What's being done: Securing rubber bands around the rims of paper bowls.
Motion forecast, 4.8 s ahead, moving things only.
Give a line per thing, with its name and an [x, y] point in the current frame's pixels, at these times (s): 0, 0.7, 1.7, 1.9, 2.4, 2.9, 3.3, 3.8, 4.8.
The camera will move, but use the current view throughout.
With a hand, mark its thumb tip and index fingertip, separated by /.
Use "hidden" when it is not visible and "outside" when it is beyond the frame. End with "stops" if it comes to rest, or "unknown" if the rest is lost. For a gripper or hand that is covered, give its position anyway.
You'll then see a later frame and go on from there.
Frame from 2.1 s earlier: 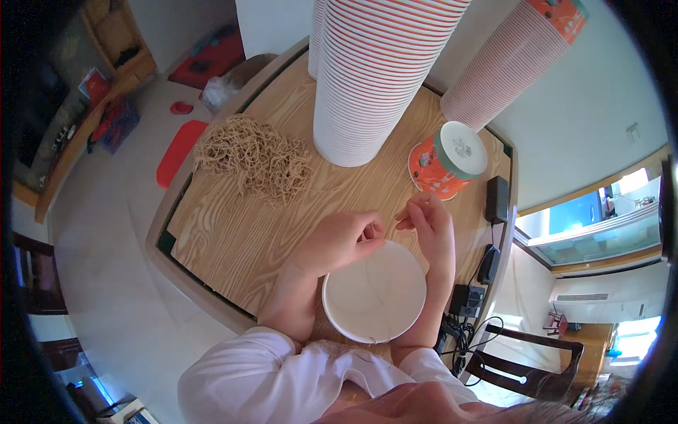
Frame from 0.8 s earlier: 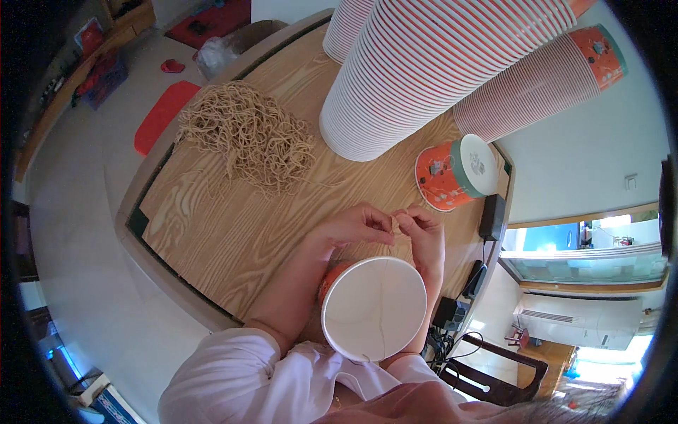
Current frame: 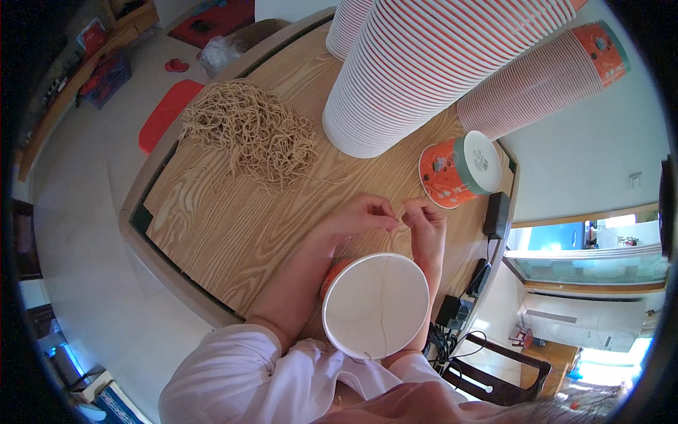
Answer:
orange paper bowl with white inside: [374, 304] [372, 308] [373, 308] [373, 308] [371, 306] [377, 307] [377, 307] [376, 306] [364, 315]
piece of tan twine: [382, 281] [383, 280] [382, 275] [382, 275] [380, 277] [385, 295] [388, 293] [383, 294] [329, 298]
left hand: [395, 225]/[394, 223] [391, 217]/[387, 219] [387, 208]/[381, 210] [388, 213]/[383, 215] [388, 214]/[385, 214] [405, 262]/[377, 307] [395, 217]/[382, 267] [409, 236]/[404, 274] [374, 271]/[361, 263]
right hand: [401, 208]/[401, 211] [402, 211]/[401, 205] [394, 205]/[395, 206] [398, 202]/[396, 213] [397, 203]/[395, 217] [390, 208]/[387, 217] [378, 220]/[376, 228] [373, 228]/[372, 233] [390, 242]/[384, 242]

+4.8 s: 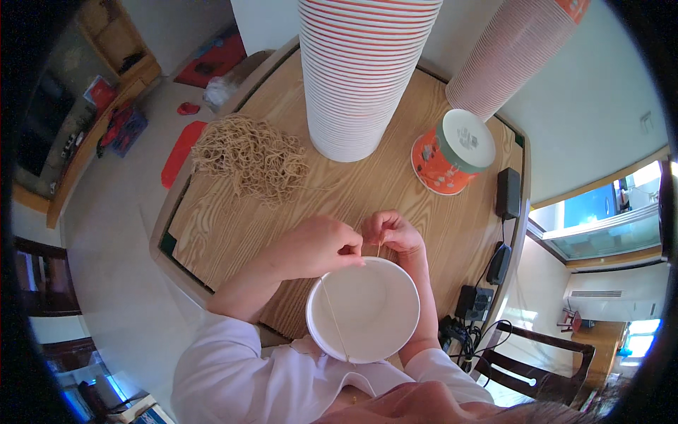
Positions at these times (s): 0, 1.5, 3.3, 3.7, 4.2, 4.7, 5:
orange paper bowl with white inside: [362, 310] [374, 303] [375, 281] stops
piece of tan twine: [326, 295] [355, 269] [370, 258] stops
left hand: [361, 264]/[350, 258] [374, 250]/[387, 243] [388, 224]/[390, 216] [386, 223]/[386, 216] [380, 209]/[379, 205] [377, 209]/[374, 202] [370, 207]/[374, 196]
right hand: [383, 235]/[380, 237] [393, 229]/[391, 225] [401, 228]/[403, 218] [402, 224]/[402, 211] [392, 241]/[390, 224] stops

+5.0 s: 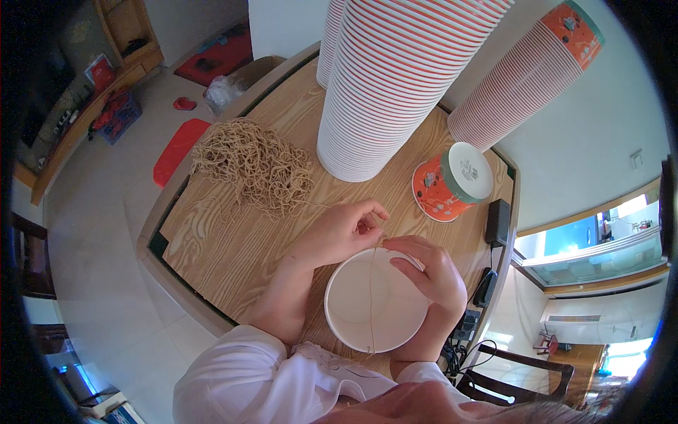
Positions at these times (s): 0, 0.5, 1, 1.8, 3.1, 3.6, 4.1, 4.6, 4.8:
piece of tan twine: [371, 279] [374, 287] [386, 288] [400, 285] [399, 283] [401, 280] [401, 280] [405, 287] [395, 295]
left hand: [376, 230]/[380, 219] [376, 246]/[383, 230] [392, 247]/[392, 240] [385, 245]/[391, 221] [393, 246]/[393, 233] [394, 242]/[392, 233] [390, 239]/[390, 232] [377, 248]/[379, 240] [376, 259]/[378, 251]
right hand: [393, 264]/[390, 247] [393, 267]/[388, 250] [393, 256]/[404, 247] [408, 246]/[408, 231] [408, 245]/[411, 237] [411, 240]/[413, 235] [409, 243]/[411, 231] [409, 245]/[410, 232] [401, 258]/[399, 243]

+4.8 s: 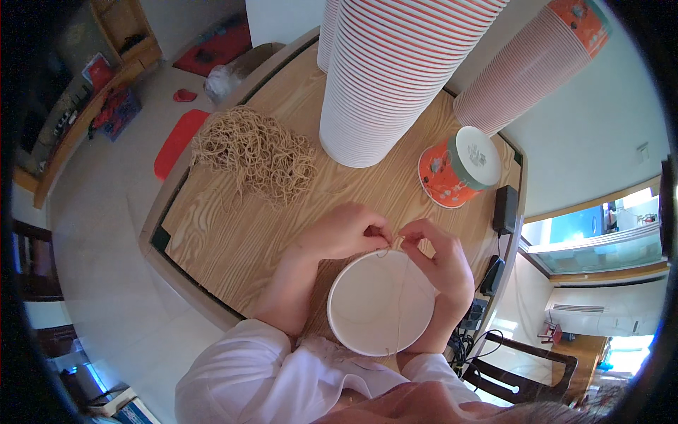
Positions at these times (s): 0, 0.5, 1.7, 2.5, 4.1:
orange paper bowl with white inside: [381, 302] [373, 316] stops
piece of tan twine: [403, 285] [400, 294] [390, 297] stops
left hand: [383, 248]/[385, 240] [381, 254]/[384, 253] [386, 264]/[393, 261] [383, 260]/[385, 258] [377, 264]/[378, 264]
right hand: [408, 247]/[406, 232] [396, 263]/[394, 253] [399, 250]/[393, 238] [394, 254]/[396, 244] [401, 258]/[405, 249]

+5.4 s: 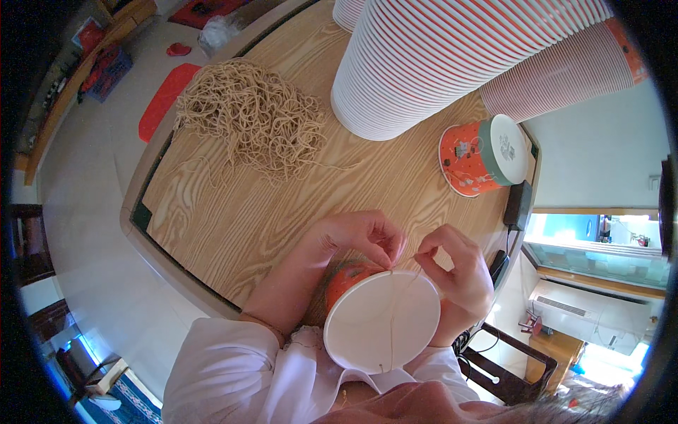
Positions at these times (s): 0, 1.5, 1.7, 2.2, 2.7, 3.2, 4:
orange paper bowl with white inside: [381, 319] [336, 277] [348, 253] [482, 172] [534, 174] [538, 137] [491, 149]
piece of tan twine: [393, 306] [408, 244] [390, 200] [509, 176] hidden hidden hidden
left hand: [392, 270]/[385, 266] [274, 257]/[276, 244] [290, 263]/[293, 232] [451, 179]/[446, 125] [499, 177]/[487, 127] [514, 115]/[521, 97] [464, 136]/[471, 115]
right hand: [419, 260]/[426, 252] [409, 261]/[405, 241] [409, 249]/[402, 217] [525, 206]/[534, 171] [556, 228]/[574, 200] [539, 178]/[562, 170] [487, 184]/[511, 179]

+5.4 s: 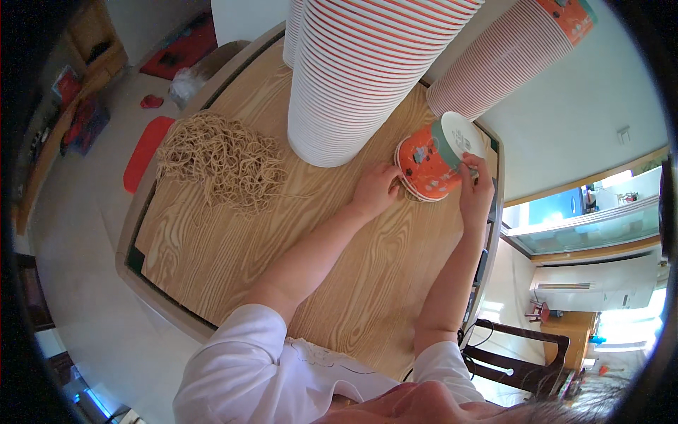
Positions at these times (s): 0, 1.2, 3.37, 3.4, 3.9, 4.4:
left hand: [395, 186]/[397, 178] [395, 194]/[403, 187] [400, 200]/[411, 193] [401, 202]/[412, 195] [402, 186]/[401, 180] [406, 182]/[405, 176]
right hand: [466, 165]/[467, 161] [467, 172]/[467, 167] [462, 182]/[468, 171] [462, 182]/[468, 171] [414, 196]/[419, 192] [412, 196]/[417, 195]

